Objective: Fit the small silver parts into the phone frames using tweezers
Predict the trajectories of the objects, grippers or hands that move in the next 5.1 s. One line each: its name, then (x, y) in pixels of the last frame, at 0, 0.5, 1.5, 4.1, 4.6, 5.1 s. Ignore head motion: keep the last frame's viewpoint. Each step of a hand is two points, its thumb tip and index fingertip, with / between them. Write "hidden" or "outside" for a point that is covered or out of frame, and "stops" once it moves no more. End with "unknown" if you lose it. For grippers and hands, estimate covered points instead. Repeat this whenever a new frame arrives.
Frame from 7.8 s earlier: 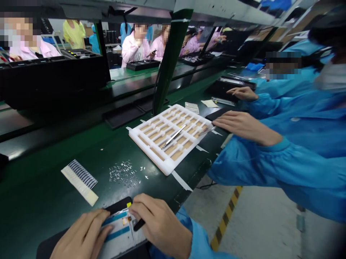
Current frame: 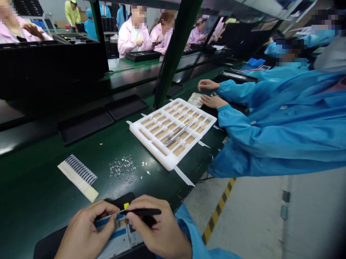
black tweezers: (142, 212) (141, 217) (147, 210) hidden (168, 195) (156, 191)
phone frame with blue strips: (116, 235) (117, 234) (112, 234) hidden (57, 136) hidden
left hand: (114, 213)/(118, 215) (117, 213)/(121, 210) (92, 188)/(91, 186) unknown
right hand: (129, 214)/(124, 213) (129, 220)/(122, 215) (135, 211)/(130, 209) (174, 181)/(157, 188) (172, 184)/(155, 189) (171, 180)/(151, 182)

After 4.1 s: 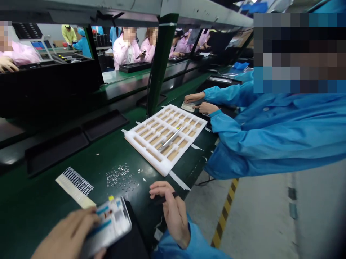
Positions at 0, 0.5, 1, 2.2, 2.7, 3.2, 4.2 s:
black tweezers: hidden (163, 201) (152, 198) (148, 190) (150, 188) (157, 208) (142, 216)
phone frame with blue strips: (170, 139) (170, 139) (171, 134) hidden hidden (121, 243) (122, 246)
right hand: (167, 187)/(151, 195) (166, 190)/(150, 196) (165, 186)/(147, 189) (139, 188)/(137, 188) (139, 186)/(138, 187) (142, 208)/(138, 211) (129, 219)/(126, 224)

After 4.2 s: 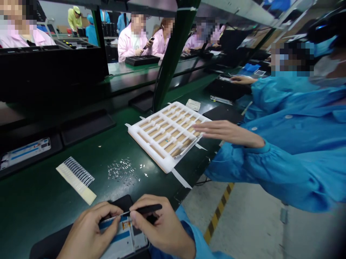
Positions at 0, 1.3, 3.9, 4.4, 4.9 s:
black tweezers: (143, 210) (142, 220) (143, 232) (155, 199) (157, 198)
phone frame with blue strips: (120, 237) (116, 238) (120, 235) (88, 166) (68, 133)
left hand: (120, 215)/(124, 218) (100, 204)/(103, 198) unknown
right hand: (131, 212)/(127, 216) (132, 219)/(125, 218) (137, 221)/(130, 210) (167, 184)/(147, 190) (167, 186)/(144, 190)

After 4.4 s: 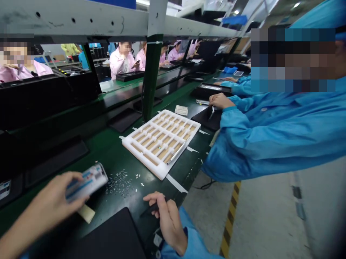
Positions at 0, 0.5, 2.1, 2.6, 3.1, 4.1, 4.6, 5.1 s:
black tweezers: (151, 209) (152, 207) (145, 197) (147, 194) (154, 212) (138, 225) (141, 226) (140, 238)
phone frame with blue strips: (85, 183) (62, 156) (39, 175) stops
phone frame with blue strips: (177, 152) (177, 152) hidden hidden (120, 251) (118, 257) stops
left hand: (87, 193)/(82, 180) (83, 139)/(74, 146) unknown
right hand: (160, 191)/(144, 200) (160, 194)/(141, 200) (135, 197)/(134, 195) (136, 193)/(136, 193) (140, 214)/(137, 214) (130, 228)/(124, 230) (131, 230)/(124, 230) (129, 237)/(121, 233)

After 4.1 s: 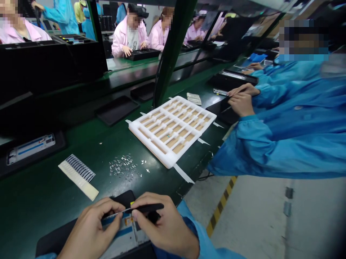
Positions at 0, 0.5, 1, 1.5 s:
black tweezers: (144, 209) (148, 211) (146, 222) (152, 207)
left hand: (122, 211)/(127, 215) (121, 211)/(123, 216) (122, 210)/(126, 209) (96, 188)/(95, 185)
right hand: (135, 211)/(129, 212) (136, 213)/(130, 212) (134, 219)/(126, 215) (139, 210)/(132, 208)

